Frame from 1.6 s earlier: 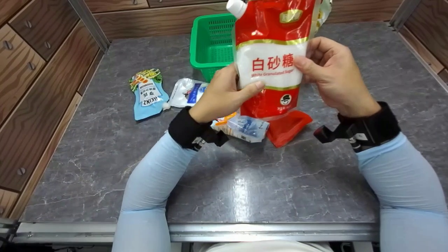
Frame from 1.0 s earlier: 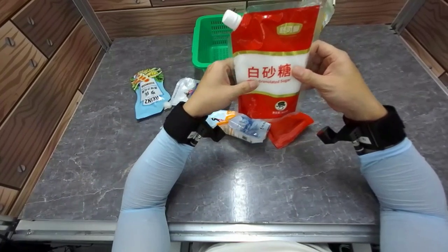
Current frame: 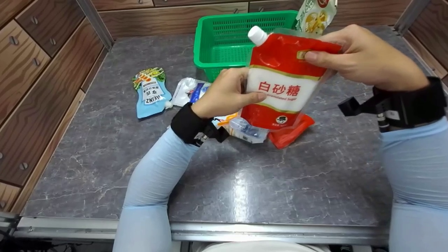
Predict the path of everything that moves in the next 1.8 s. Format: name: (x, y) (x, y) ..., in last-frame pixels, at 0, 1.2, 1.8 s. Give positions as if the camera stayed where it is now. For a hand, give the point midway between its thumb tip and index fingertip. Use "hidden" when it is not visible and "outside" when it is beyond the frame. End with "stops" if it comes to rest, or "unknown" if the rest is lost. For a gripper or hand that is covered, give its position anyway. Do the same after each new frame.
left hand: (273, 93) (269, 95) (208, 59)
right hand: (307, 68) (310, 56) (313, 56)

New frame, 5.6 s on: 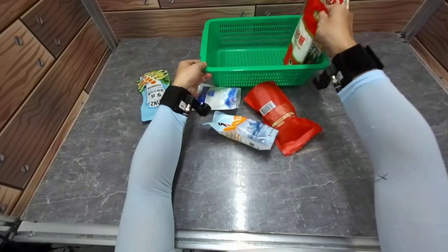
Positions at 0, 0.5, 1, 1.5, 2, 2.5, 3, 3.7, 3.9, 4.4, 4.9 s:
red and white sugar pouch with spout: (304, 34) (301, 37) (299, 36) (302, 37) (301, 37) (302, 36) (323, 35) stops
left hand: (214, 70) (214, 70) (214, 69) (214, 70) (213, 69) (213, 69) (205, 68) (224, 63) (238, 66) (259, 66) (265, 79)
right hand: (323, 16) (320, 22) (313, 34) (320, 36) (315, 36) (308, 36) (321, 36) (331, 63) (327, 68) (304, 90) (295, 109)

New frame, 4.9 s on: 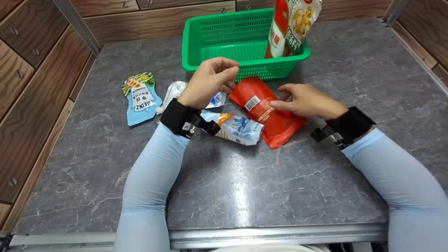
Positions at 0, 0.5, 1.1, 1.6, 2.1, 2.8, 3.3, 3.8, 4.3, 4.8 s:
red dried chili pouch: (265, 110) (266, 110) (266, 110) (272, 103) (268, 103) (262, 86) (263, 63) (264, 42) (270, 47) (273, 70)
left hand: (245, 74) (251, 82) (252, 87) (249, 85) (252, 80) (244, 64) (233, 50) (224, 45) (223, 48) (236, 66)
right hand: (279, 101) (276, 112) (278, 110) (283, 102) (281, 103) (283, 92) (300, 65) (298, 65) (303, 62) (303, 63)

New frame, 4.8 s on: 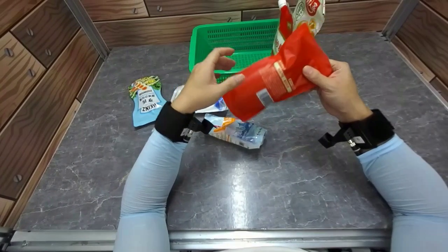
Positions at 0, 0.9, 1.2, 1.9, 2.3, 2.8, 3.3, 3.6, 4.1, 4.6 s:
red dried chili pouch: (278, 77) (274, 65) (265, 61) (279, 71) (284, 74) (290, 80) (293, 73) (286, 68) (279, 66) (276, 65)
left hand: (244, 71) (263, 87) (263, 82) (275, 91) (274, 93) (272, 88) (281, 100) (266, 91) (261, 85) (265, 85)
right hand: (307, 71) (303, 74) (293, 83) (284, 89) (285, 87) (290, 84) (289, 79) (284, 84) (284, 85) (289, 82)

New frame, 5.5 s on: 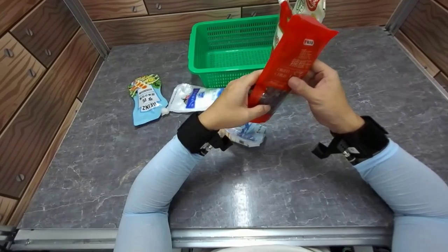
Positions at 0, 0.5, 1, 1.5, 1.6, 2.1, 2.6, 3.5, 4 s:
red dried chili pouch: (289, 69) (283, 77) (279, 81) (285, 93) stops
left hand: (278, 95) (279, 100) (277, 101) (282, 112) (283, 113) (282, 113) (244, 74) (200, 72) (200, 72)
right hand: (294, 75) (290, 80) (293, 79) (306, 77) (305, 78) (305, 76) (307, 74) (302, 76) (303, 76)

